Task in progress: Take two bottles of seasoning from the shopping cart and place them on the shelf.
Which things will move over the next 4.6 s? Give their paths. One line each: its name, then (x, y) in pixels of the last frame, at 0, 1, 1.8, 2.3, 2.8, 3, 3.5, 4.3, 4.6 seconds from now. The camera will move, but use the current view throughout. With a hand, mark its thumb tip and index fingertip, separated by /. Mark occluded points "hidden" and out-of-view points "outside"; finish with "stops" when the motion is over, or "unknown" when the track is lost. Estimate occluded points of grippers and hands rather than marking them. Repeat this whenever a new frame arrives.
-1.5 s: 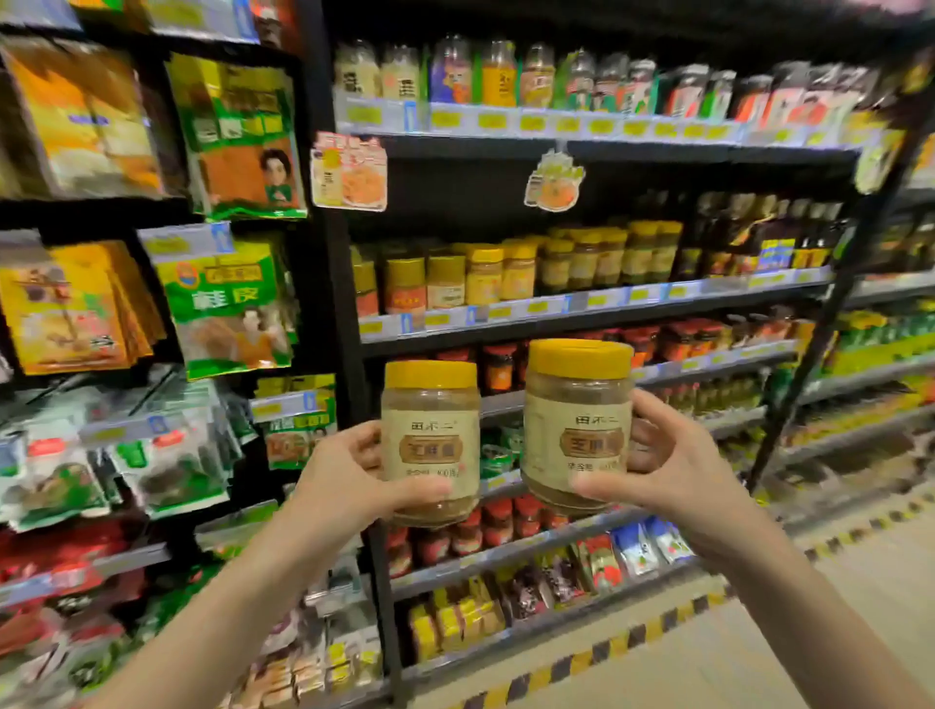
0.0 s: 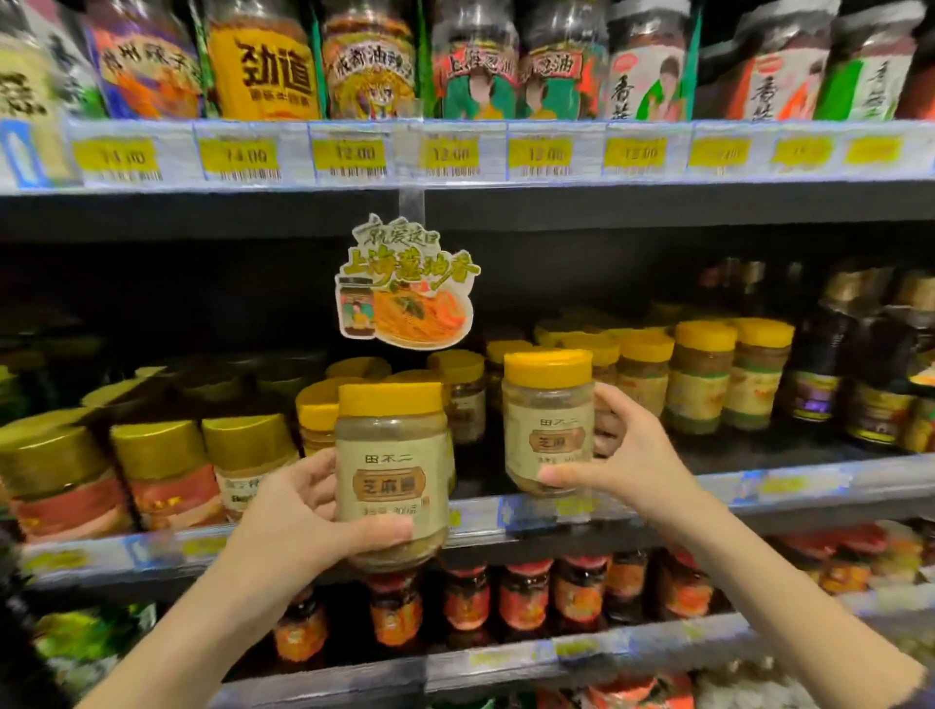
sesame paste jar with beige label: (548, 421) (493, 432) stops
sesame paste jar with beige label: (392, 475) (395, 505) (536, 445) (633, 430) (620, 396) (613, 414) (583, 430) (563, 448) (563, 448)
left hand: (414, 543)/(393, 452) (442, 567)/(389, 492) (566, 505)/(518, 431) (652, 487)/(598, 409) (562, 524)/(525, 449) (530, 546)/(506, 467) (524, 549)/(496, 470) (329, 671)/(335, 572) outside
right hand: (539, 483)/(563, 388) (492, 483)/(496, 415) (597, 430)/(537, 337) (632, 425)/(568, 353) (615, 401)/(572, 324) (606, 422)/(569, 348) (580, 440)/(545, 368) (530, 508)/(499, 428) outside/(270, 615)

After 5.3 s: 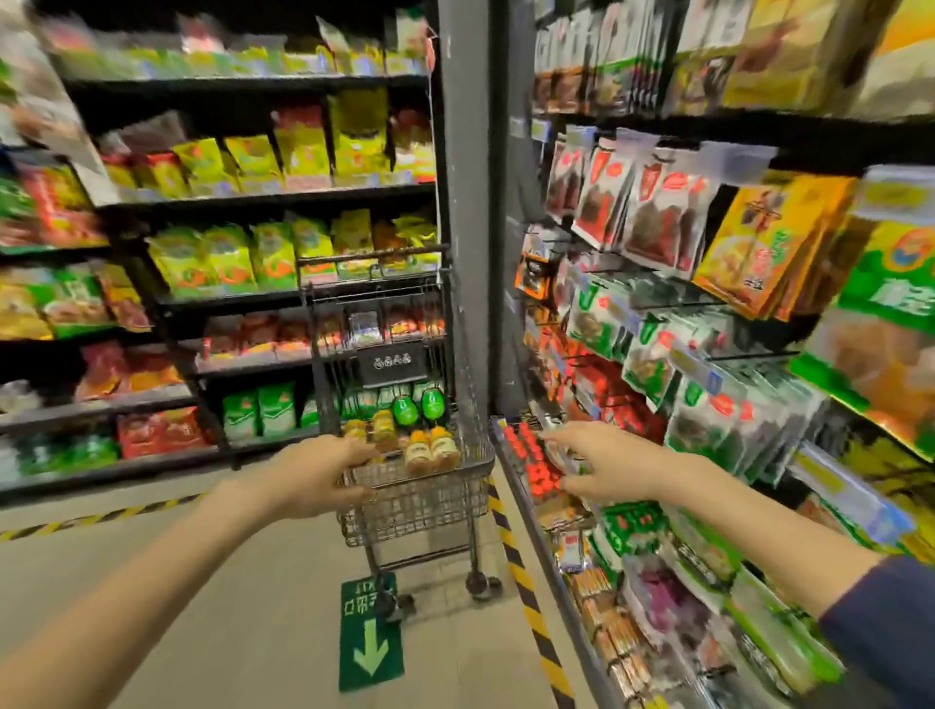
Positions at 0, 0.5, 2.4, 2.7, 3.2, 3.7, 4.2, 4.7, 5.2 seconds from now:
sesame paste jar with beige label: (444, 447) (444, 447) (445, 453) (448, 460) (446, 462) (420, 423) (425, 336) (524, 349) hidden
sesame paste jar with beige label: (418, 453) (418, 453) (420, 468) (410, 457) (389, 438) (377, 396) (377, 332) (487, 320) outside
left hand: (376, 489)/(384, 446) (331, 451)/(325, 422) (429, 455)/(420, 462) (420, 445)/(415, 445) (398, 425)/(391, 425) (389, 388)/(380, 385) (377, 339)/(376, 332) (444, 334)/(462, 310) outside
right hand: (552, 474)/(530, 424) (465, 407)/(451, 376) (435, 443)/(439, 439) (433, 455)/(444, 451) (428, 456)/(439, 456) (410, 414)/(418, 415) (401, 339)/(425, 334) (449, 357)/(526, 345) unknown

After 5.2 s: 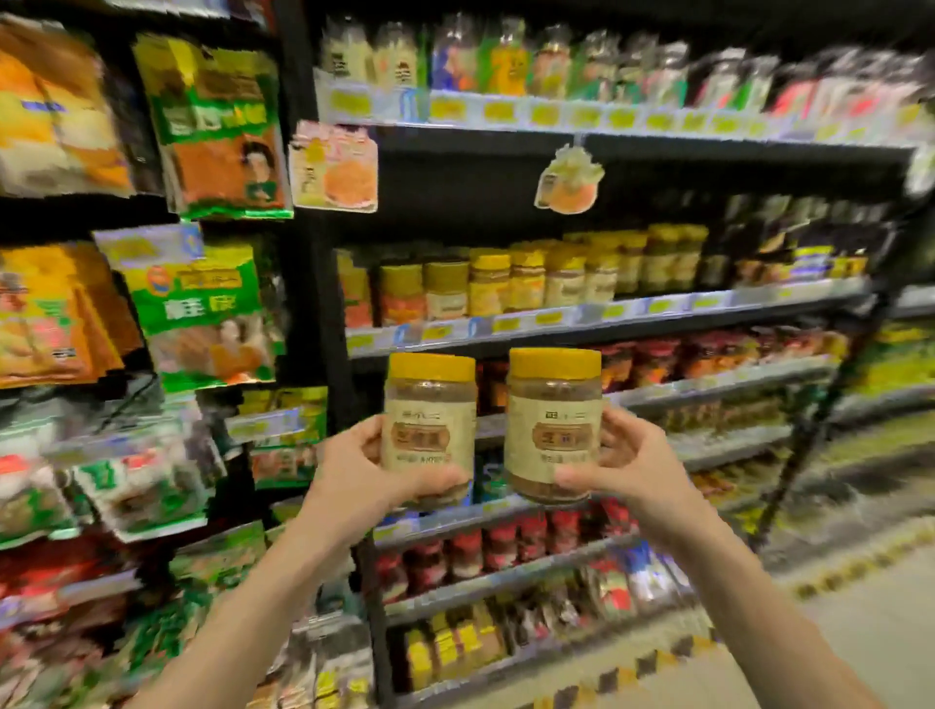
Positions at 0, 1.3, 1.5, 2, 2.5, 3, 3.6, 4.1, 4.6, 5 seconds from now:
sesame paste jar with beige label: (554, 424) (725, 270) (708, 256) (649, 268) (635, 273) stops
sesame paste jar with beige label: (428, 427) (660, 267) (653, 258) (651, 264) (647, 271) (655, 268) (707, 253) (718, 242) (693, 255) (678, 270)
left hand: (461, 477)/(436, 432) (672, 294)/(658, 269) (671, 281)/(644, 259) (675, 286)/(638, 267) (669, 293)/(635, 273) (678, 289)/(642, 271) (716, 277)/(688, 256) (731, 267)/(701, 235) (679, 316)/(661, 279) (676, 321)/(653, 283)
right hand: (556, 488)/(557, 414) (721, 293)/(722, 263) (707, 280)/(703, 251) (654, 291)/(646, 258) (639, 292)/(627, 260) (639, 291)/(620, 261) (721, 238)/(681, 227) (733, 229)/(685, 212) (699, 250)/(666, 223) (677, 272)/(655, 242)

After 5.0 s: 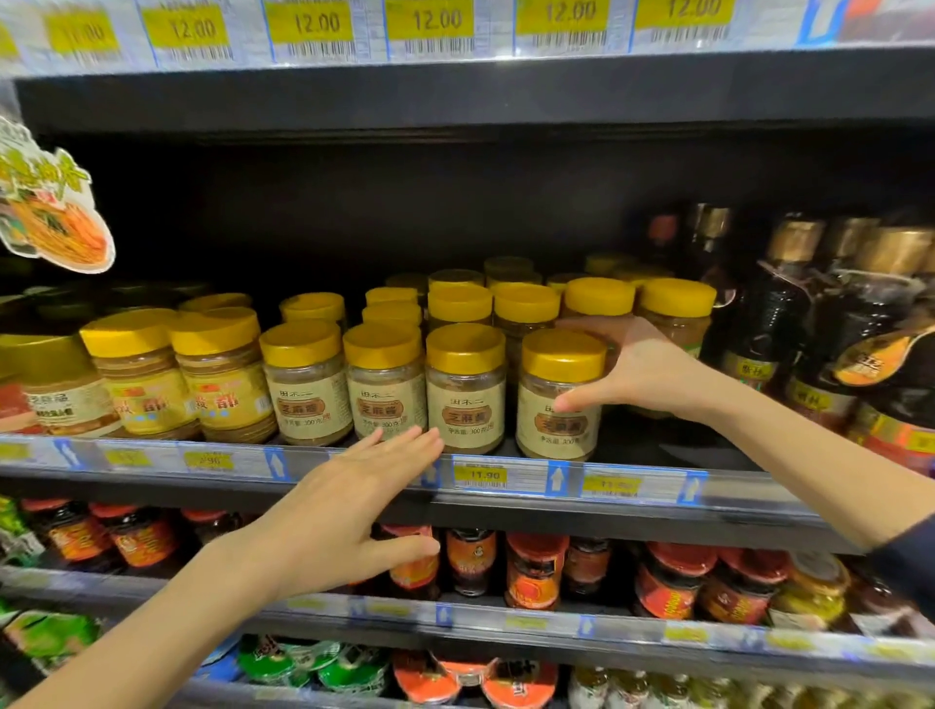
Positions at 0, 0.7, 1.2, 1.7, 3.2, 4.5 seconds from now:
sesame paste jar with beige label: (560, 395) (549, 391) (535, 395) stops
left hand: (447, 544)/(455, 423) (442, 549)/(453, 423) (290, 571)/(336, 466) outside unknown
right hand: (550, 402)/(539, 320) (541, 401)/(539, 311) (507, 484)/(506, 362) outside outside outside

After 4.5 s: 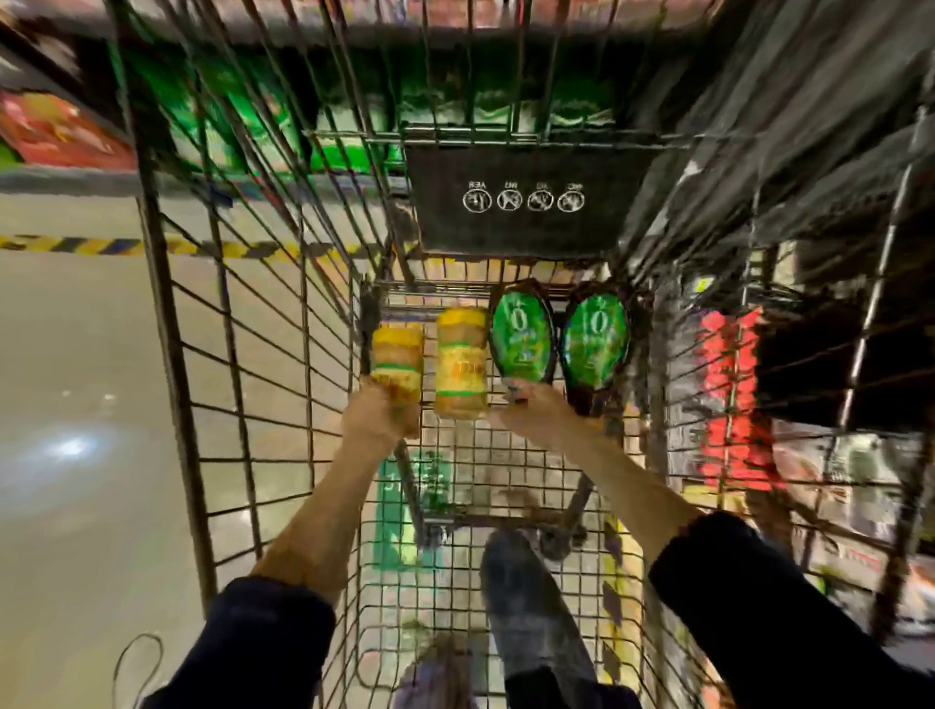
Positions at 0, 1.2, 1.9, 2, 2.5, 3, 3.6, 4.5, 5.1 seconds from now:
hot pot sauce jar with yellow-green label: (396, 373) (393, 375) (382, 386) (381, 391) hidden hidden hidden hidden hidden
hot pot sauce jar with yellow-green label: (460, 361) (463, 359) (456, 365) (470, 356) (809, 444) hidden hidden hidden hidden
left hand: (402, 412)/(367, 385) (427, 399)/(412, 383) (424, 420)/(398, 403) (424, 433)/(395, 396) unknown
right hand: (491, 411)/(503, 387) (435, 398)/(450, 395) (433, 413)/(443, 401) (452, 413)/(465, 390) (700, 700)/(842, 619) unknown

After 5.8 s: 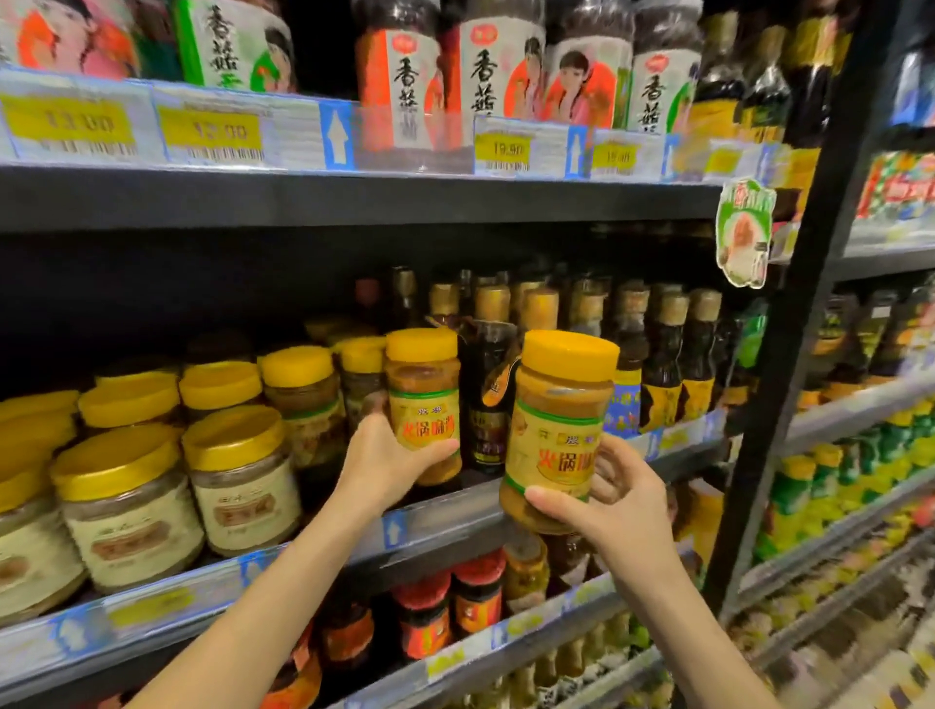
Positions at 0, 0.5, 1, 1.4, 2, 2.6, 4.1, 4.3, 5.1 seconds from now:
hot pot sauce jar with yellow-green label: (424, 405) (427, 421) (430, 421) (430, 423) (433, 422) (436, 421) (436, 421) (436, 421) hidden
hot pot sauce jar with yellow-green label: (558, 431) (543, 432) (544, 441) (540, 448) (403, 467) (361, 435) (361, 437) (362, 440) hidden
left hand: (459, 443)/(420, 412) (459, 454)/(434, 432) (464, 463)/(432, 435) (466, 462)/(421, 441) (444, 454)/(418, 335) (395, 401)/(360, 332) (377, 438)/(347, 340) (345, 441)/(317, 351) unknown
right hand: (527, 502)/(563, 431) (520, 501)/(553, 436) (523, 511)/(549, 444) (522, 526)/(542, 445) (363, 556)/(421, 455) (350, 522)/(387, 428) (420, 582)/(416, 510) (430, 589)/(419, 510) unknown

